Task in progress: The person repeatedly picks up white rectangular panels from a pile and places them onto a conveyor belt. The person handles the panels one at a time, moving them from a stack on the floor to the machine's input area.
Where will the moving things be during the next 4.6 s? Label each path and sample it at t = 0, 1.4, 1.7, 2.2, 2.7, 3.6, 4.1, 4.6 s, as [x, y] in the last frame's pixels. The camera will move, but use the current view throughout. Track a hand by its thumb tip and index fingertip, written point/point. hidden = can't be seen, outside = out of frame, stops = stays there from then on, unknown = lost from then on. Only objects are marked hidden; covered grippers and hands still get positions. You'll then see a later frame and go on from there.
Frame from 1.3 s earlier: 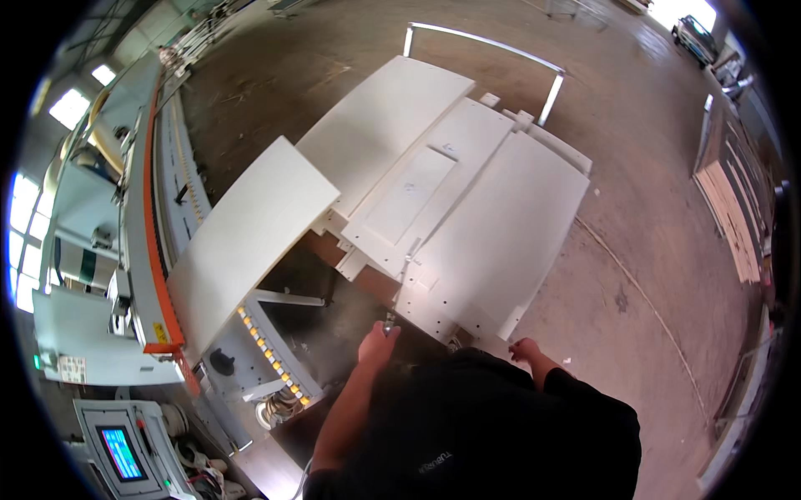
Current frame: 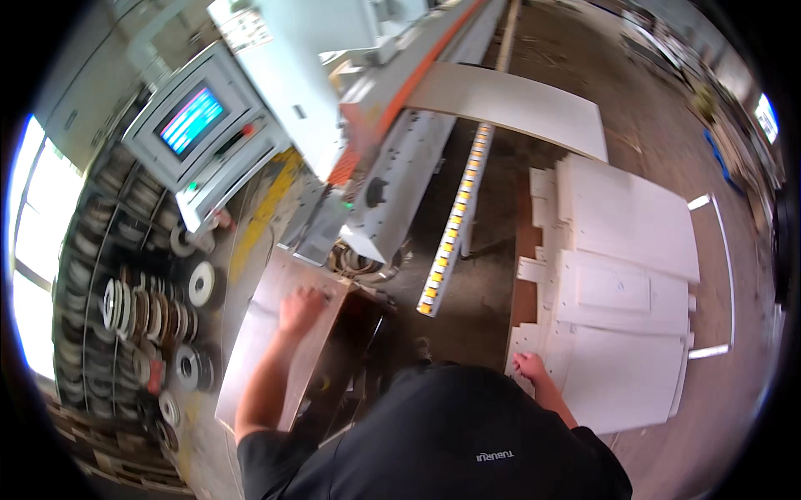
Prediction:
large white rectangular panel: [619, 379] [619, 379] [619, 380] [627, 380] [607, 368] [534, 317] [459, 265] [438, 248]
left hand: [321, 305]/[317, 300] [456, 318]/[462, 317] [435, 375]/[436, 372] [468, 355]/[466, 354] [523, 356]/[521, 354] [409, 283]/[409, 295] [342, 272]/[331, 260] [375, 292]/[367, 275]
right hand: [515, 354]/[514, 364] [539, 417]/[531, 422] [552, 424]/[542, 430] [557, 423]/[543, 419] [533, 398]/[520, 391] [578, 405]/[570, 401] [545, 356]/[534, 356] [547, 343]/[536, 344]

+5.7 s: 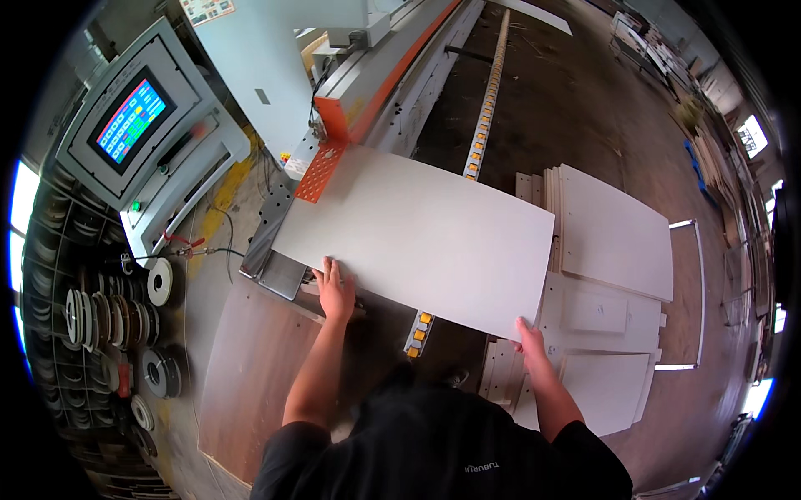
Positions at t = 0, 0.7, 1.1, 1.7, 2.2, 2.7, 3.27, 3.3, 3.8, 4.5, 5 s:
large white rectangular panel: [419, 237] [510, 27] stops
white rectangular panel: [603, 391] [603, 391] [603, 391] [578, 388] [568, 385] [524, 368] [516, 364] [516, 364] [472, 319] [404, 269] [395, 255]
left hand: [350, 277]/[335, 261] [459, 366]/[468, 358] [429, 400]/[432, 391] [421, 400]/[423, 393] [521, 389]/[514, 390] [464, 343]/[458, 346] [456, 320]/[440, 328] [453, 319]/[436, 328] [366, 311]/[354, 317] [360, 341]/[342, 329] [365, 335]/[351, 316]
right hand: [520, 319]/[516, 326] [496, 366]/[493, 370] [520, 431]/[515, 435] [542, 440]/[529, 437] [512, 421]/[504, 414] [537, 428]/[535, 430] [545, 435]/[527, 441] [545, 435]/[527, 441] [541, 382]/[533, 390] [472, 347]/[477, 345] [470, 332]/[475, 331]

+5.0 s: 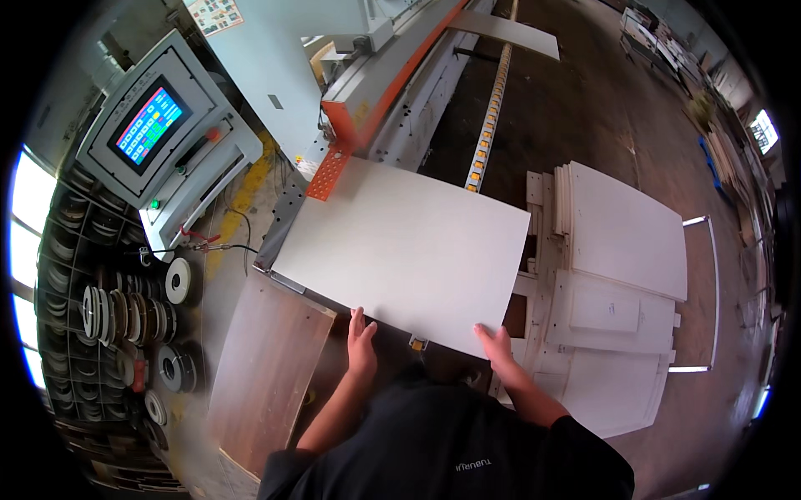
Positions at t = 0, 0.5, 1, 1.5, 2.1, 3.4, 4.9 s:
white rectangular panel: [403, 250] [443, 215] [509, 48] stops
white rectangular panel: [607, 391] [607, 391] [607, 391] [599, 389] [593, 389] [539, 372] [434, 284]
left hand: [373, 327]/[360, 309] [378, 276]/[372, 260] [452, 375]/[452, 375] [436, 386]/[434, 382] [451, 389]/[448, 385] [470, 332]/[465, 333] [338, 317]/[323, 302]
right hand: [478, 328]/[484, 327] [486, 282]/[494, 292] [515, 402]/[507, 407] [551, 420]/[545, 439] [543, 434]/[530, 443] [537, 433]/[537, 436] [497, 370]/[503, 367]

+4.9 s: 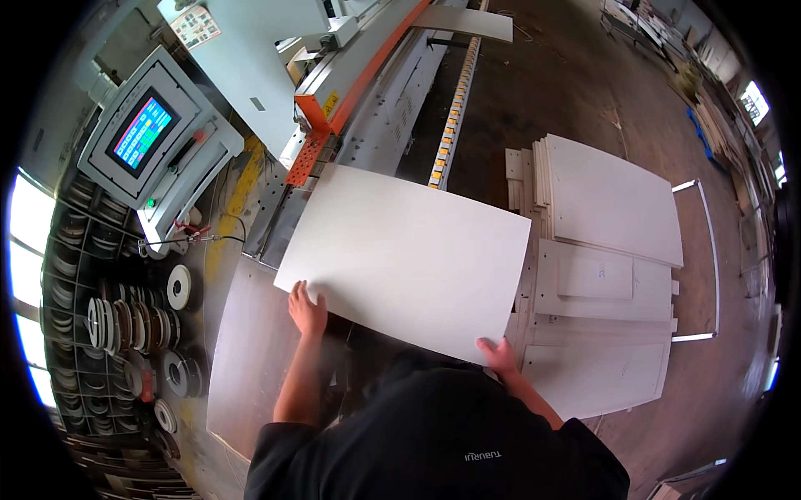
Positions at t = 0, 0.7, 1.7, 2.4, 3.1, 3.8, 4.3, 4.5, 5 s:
white rectangular panel: [407, 256] [377, 231] [456, 43] stops
long white drilled panel with label: [595, 379] [595, 379] [595, 379] [581, 378] [569, 354] [491, 334] [476, 307] [455, 272] [413, 237]
left hand: [319, 296]/[304, 282] [348, 308]/[335, 292] [413, 289]/[416, 288] [394, 346]/[393, 344] [509, 347]/[504, 345] [365, 275]/[367, 279] [340, 267]/[335, 272] [327, 260]/[314, 247] [341, 262]/[313, 255]
right hand: [481, 340]/[489, 339] [451, 308]/[465, 313] [467, 369]/[466, 376] [518, 409]/[508, 414] [503, 382]/[490, 377] [543, 395]/[536, 394] [566, 372]/[560, 369] [557, 340]/[550, 340] [519, 309]/[513, 311]

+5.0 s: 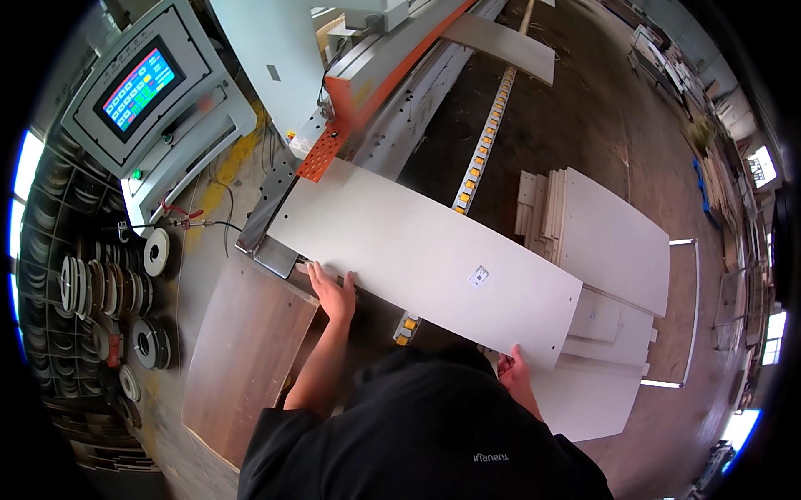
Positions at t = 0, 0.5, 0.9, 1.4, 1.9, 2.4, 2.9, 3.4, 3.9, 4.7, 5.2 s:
long white drilled panel with label: [425, 256] [428, 247] [447, 214] [504, 181] stops
small white panel with label: [597, 319] [597, 319] [597, 319] [597, 319] [597, 314] [579, 326] [592, 302] [541, 289] [451, 234] [373, 201] [397, 162]
left hand: [348, 274]/[318, 262] [346, 262]/[322, 255] [364, 221]/[340, 217] [422, 236]/[408, 222] [434, 247]/[416, 228] [429, 248]/[411, 229] [516, 301]/[506, 291] [490, 291]/[492, 291] [362, 249]/[370, 252] [360, 245]/[332, 247] [375, 216]/[349, 219]
right hand: [517, 345]/[510, 345] [517, 333]/[511, 334] [528, 296]/[523, 298] [518, 290]/[510, 295] [549, 335]/[543, 345] [531, 363]/[523, 372] [533, 332]/[521, 330] [555, 324]/[556, 330] [505, 254]/[492, 263] [493, 282]/[496, 287] [519, 315]/[520, 322]

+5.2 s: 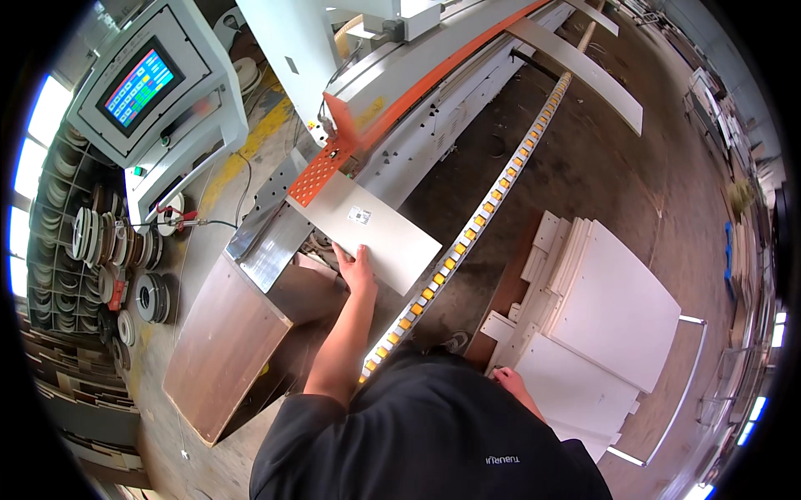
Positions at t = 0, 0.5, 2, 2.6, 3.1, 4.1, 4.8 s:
small white panel with label: [365, 229] [402, 189] [547, 58] stops
long white drilled panel with label: [573, 394] [573, 394] [566, 401] [557, 404] [543, 382] [453, 336] [421, 294]
left hand: [363, 247]/[338, 242] [396, 201]/[366, 195] [420, 373]/[419, 367] [476, 372]/[475, 370] [453, 325]/[450, 327] [317, 272]/[301, 255] [336, 295]/[314, 283]
right hand: [494, 370]/[494, 375] [498, 382]/[496, 387] [503, 417]/[489, 409] [468, 398]/[457, 387] [521, 414]/[516, 408] [533, 424]/[526, 411] [503, 401]/[498, 396]

